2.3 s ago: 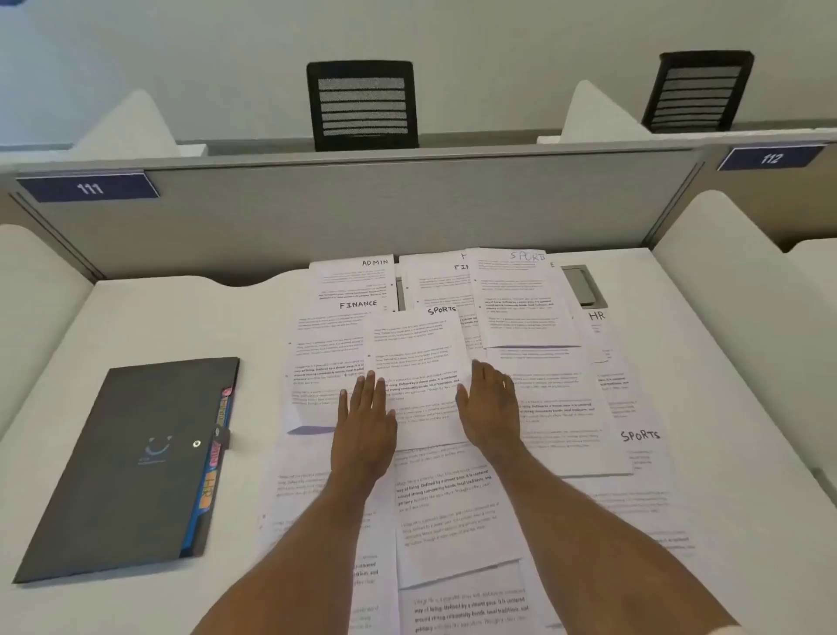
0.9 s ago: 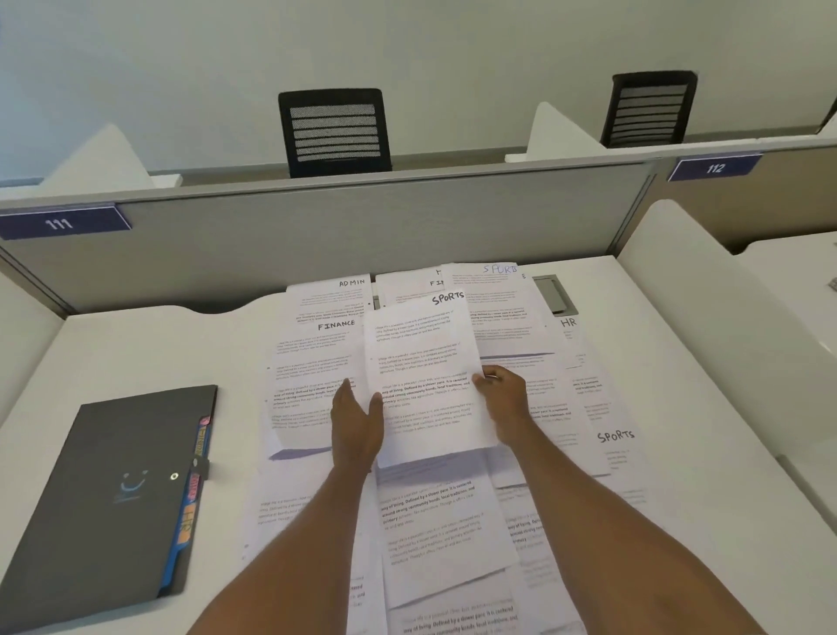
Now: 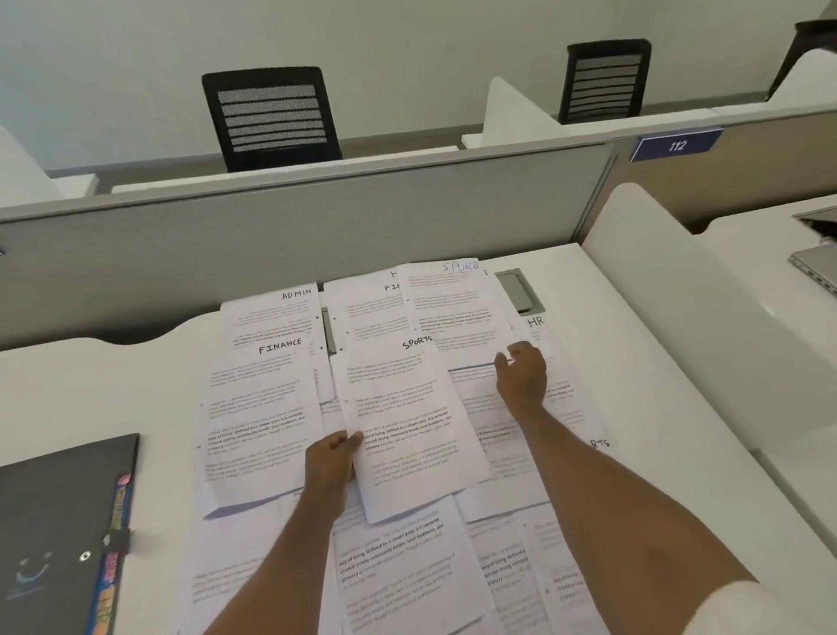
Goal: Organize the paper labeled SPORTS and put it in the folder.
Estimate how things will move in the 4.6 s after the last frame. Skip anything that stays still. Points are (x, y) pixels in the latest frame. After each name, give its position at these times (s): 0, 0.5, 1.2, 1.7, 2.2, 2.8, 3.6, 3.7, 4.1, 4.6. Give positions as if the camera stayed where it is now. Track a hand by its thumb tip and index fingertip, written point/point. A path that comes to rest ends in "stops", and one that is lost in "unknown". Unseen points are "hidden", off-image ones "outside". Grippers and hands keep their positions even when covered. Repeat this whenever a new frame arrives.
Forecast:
white sheet labeled SPORTS in black: (409, 426) (410, 424) (405, 437) (381, 520) hidden hidden hidden hidden hidden hidden
white sheet labeled SPORTS in blue: (458, 312) (455, 313) (482, 286) (421, 425) (407, 459) (408, 455) (439, 508) (438, 509) (430, 513) (426, 515)
white sheet labeled SPORTS in black: (497, 439) (497, 439) (497, 439) (497, 439) (497, 439) (497, 439) (497, 439) (497, 439) (511, 438) (530, 421)
left hand: (360, 438)/(362, 441) (361, 439)/(366, 442) (351, 451)/(357, 451) (350, 473)/(350, 466) (356, 476)/(354, 476) (349, 484)/(354, 480) (381, 535)/(384, 530) (380, 537)/(385, 532) (370, 542)/(376, 538) (365, 542)/(368, 537)
right hand: (499, 355)/(509, 350) (495, 348)/(516, 336) (546, 312)/(538, 312) (498, 468)/(499, 463) (486, 490)/(485, 487) (475, 466)/(486, 448) (546, 475)/(580, 463) (542, 479)/(581, 464) (576, 470)/(568, 463) (610, 454)/(603, 443)

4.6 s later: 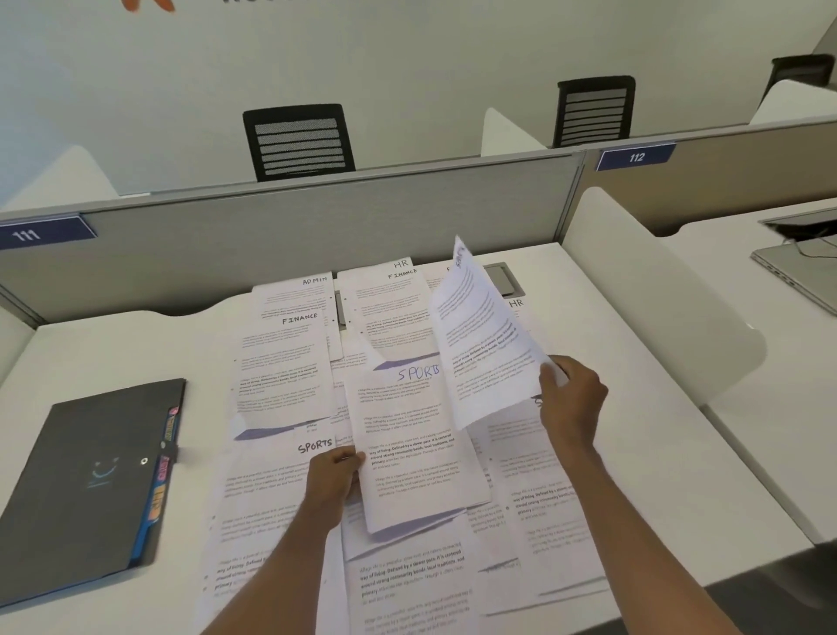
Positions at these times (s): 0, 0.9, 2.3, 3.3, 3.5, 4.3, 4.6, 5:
white sheet labeled SPORTS in black: (484, 340) (410, 443) (422, 500) (459, 467) hidden hidden hidden hidden
white sheet labeled SPORTS in black: (262, 524) (262, 524) (262, 524) (389, 507) (396, 503) (424, 481) (442, 458) (433, 481)
left hand: (362, 460)/(365, 457) (365, 464)/(368, 461) (344, 520)/(311, 511) (442, 485)/(440, 491) (452, 482)/(450, 488) (401, 445)/(396, 428) (384, 450)/(383, 444) (386, 477)/(389, 471)
right hand: (549, 370)/(546, 365) (474, 479)/(471, 477) (470, 500)/(462, 491) (447, 499)/(455, 506) (460, 507)/(451, 511) (477, 492)/(467, 479) (497, 475)/(489, 460) (541, 471)/(549, 459)

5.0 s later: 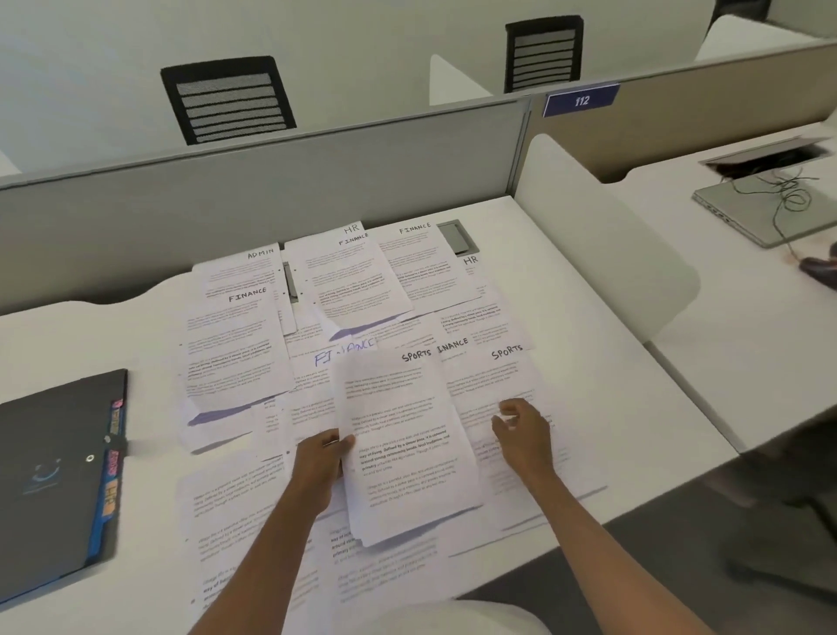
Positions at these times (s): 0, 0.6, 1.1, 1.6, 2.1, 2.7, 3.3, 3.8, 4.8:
white sheet labeled SPORTS in black: (513, 429) (515, 428) (493, 391) (422, 423) (410, 443) (379, 404) (348, 403) (354, 407) (337, 394)
left hand: (351, 443)/(354, 437) (352, 447)/(355, 442) (352, 447)/(356, 443) (341, 434)/(348, 439) (353, 445)/(354, 458) (315, 409)/(323, 403) (313, 389)/(315, 369) (333, 417)/(323, 393) (304, 467)/(309, 456)
right hand: (500, 420)/(507, 407) (546, 418)/(564, 404) (531, 356)/(528, 363) (471, 409)/(475, 416) (454, 428)/(465, 414) (421, 381)/(419, 373) (385, 384)/(389, 358) (380, 408)/(384, 388) (367, 408)/(368, 395)

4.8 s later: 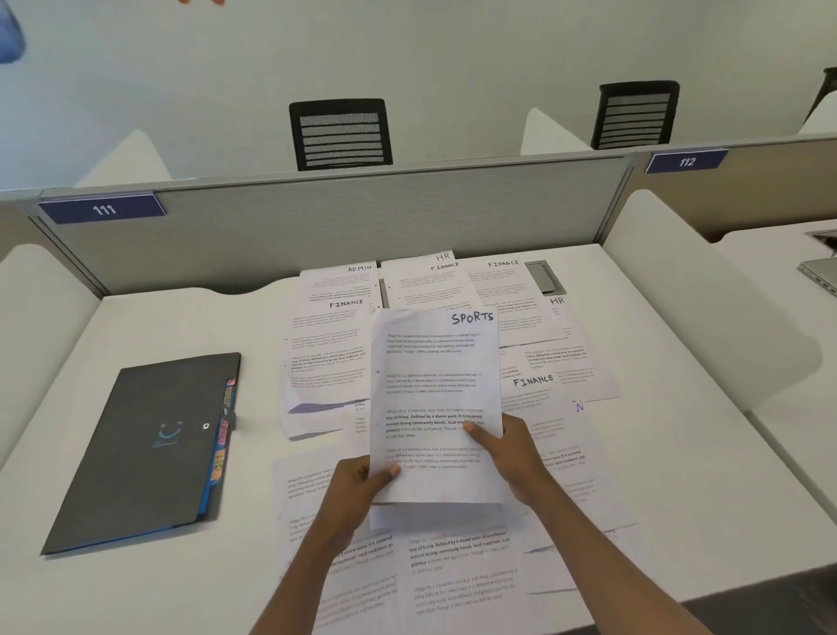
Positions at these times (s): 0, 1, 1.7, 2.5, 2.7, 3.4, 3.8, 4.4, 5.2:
white sheet labeled SPORTS in black: (435, 406) (286, 435) (266, 431) (219, 400) (217, 414) (202, 406) (190, 420) (186, 428) (189, 439)
dark gray smiley folder: (149, 448) (149, 448) (142, 448) (125, 450) (122, 449) (117, 446) (131, 444) (141, 444) (148, 451)
left hand: (397, 469)/(400, 460) (217, 459)/(169, 449) (168, 472)/(164, 420) (170, 446)/(161, 461) (162, 454)/(159, 437) (139, 445)/(151, 413) (154, 451)/(161, 412) (152, 448)/(152, 419) (163, 454)/(168, 425)
right hand: (465, 424)/(464, 411) (313, 444)/(316, 433) (294, 437)/(297, 431) (257, 406)/(262, 393) (250, 419)/(257, 409) (227, 406)/(236, 396) (191, 431)/(205, 415) (191, 429)/(194, 427) (197, 443)/(199, 443)

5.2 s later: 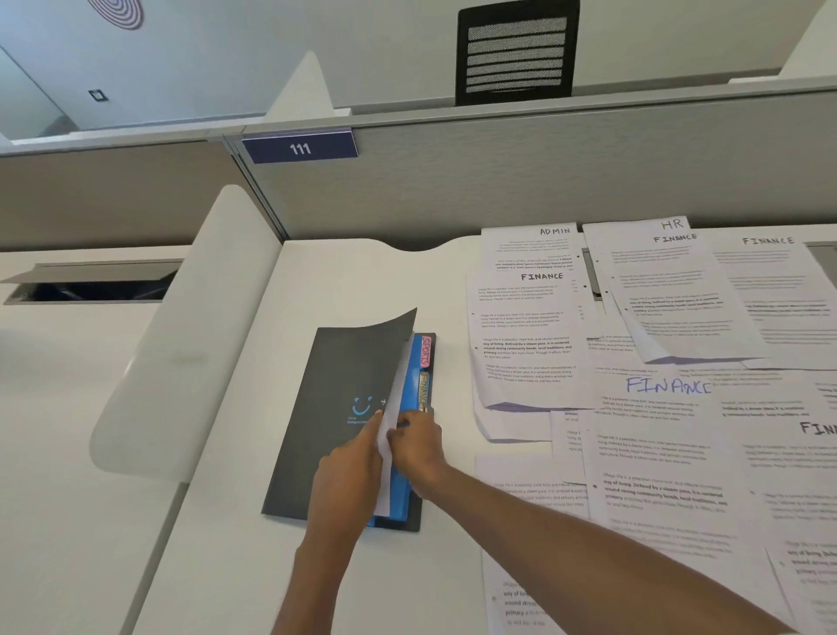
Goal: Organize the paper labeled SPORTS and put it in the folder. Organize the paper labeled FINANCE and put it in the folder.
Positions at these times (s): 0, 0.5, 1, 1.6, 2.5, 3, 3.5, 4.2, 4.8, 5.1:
white sheet labeled FINANCE: (531, 336) (531, 336) (531, 336) (531, 336) (548, 323) (630, 324) (630, 367) (628, 364) (651, 387) (634, 431)
white sheet labeled FINANCE: (681, 296) (681, 296) (681, 296) (681, 296) (681, 296) (681, 296) (681, 296) (675, 289) (757, 251) (677, 338)
left hand: (374, 441)/(374, 406) (403, 463)/(400, 452) (421, 471)/(406, 437) (542, 388)/(530, 355) (530, 371)/(515, 342) (577, 354)/(573, 350) (589, 390)/(585, 387) (586, 390)/(584, 386) (601, 398)/(602, 404) (583, 395)/(595, 408)
right hand: (399, 429)/(399, 428) (421, 458)/(418, 446) (514, 450)/(505, 446) (600, 367)/(596, 363) (593, 347)/(591, 341) (688, 351)/(688, 344) (742, 336)/(747, 332) (749, 313)/(752, 306) outside (758, 386)/(759, 384)

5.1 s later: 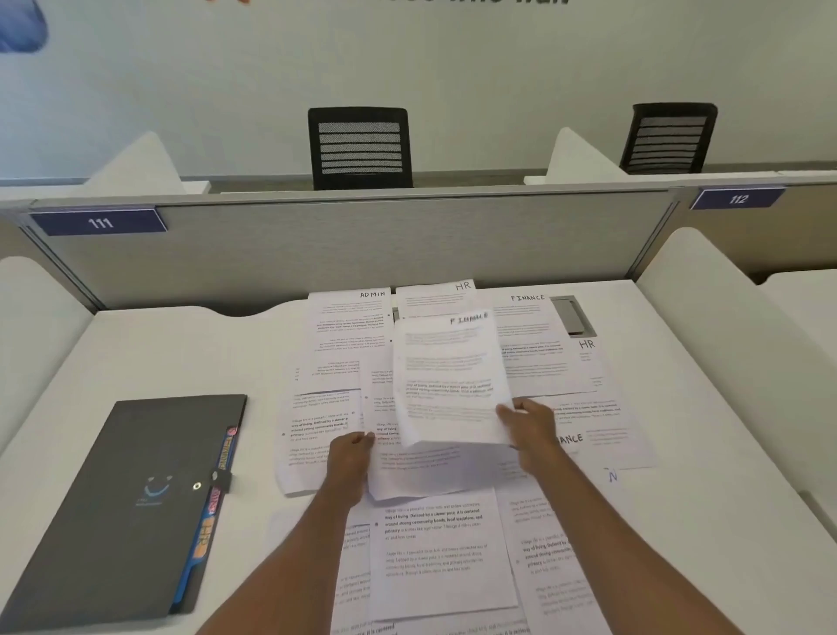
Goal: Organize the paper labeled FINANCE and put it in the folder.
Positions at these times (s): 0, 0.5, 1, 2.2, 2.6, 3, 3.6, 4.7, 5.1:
white sheet labeled FINANCE: (450, 378) (416, 427) (431, 411) (449, 421) (451, 419) (440, 435) hidden hidden hidden
white sheet labeled FINANCE: (538, 343) (538, 343) (538, 343) (534, 339) (534, 331) (514, 366) (452, 413) (494, 514) (490, 533)
white sheet labeled FINANCE: (552, 530) (552, 530) (552, 530) (552, 530) (552, 530) (552, 530) (552, 530) (552, 530) (582, 540)
left hand: (371, 438)/(381, 448) (382, 446)/(382, 444) (390, 433)/(389, 427) (414, 439)/(413, 438) (414, 437)/(413, 437) (415, 437)/(414, 438) (415, 434)/(417, 434) (429, 521)/(430, 513) (424, 537)/(422, 527)
right hand: (498, 411)/(500, 410) (467, 447)/(471, 451) (479, 419)/(489, 407) (554, 382)/(588, 376) (557, 364)/(566, 358) (542, 414)/(549, 405) (489, 458)/(497, 445) (601, 552)/(644, 539) (624, 558)/(645, 545)

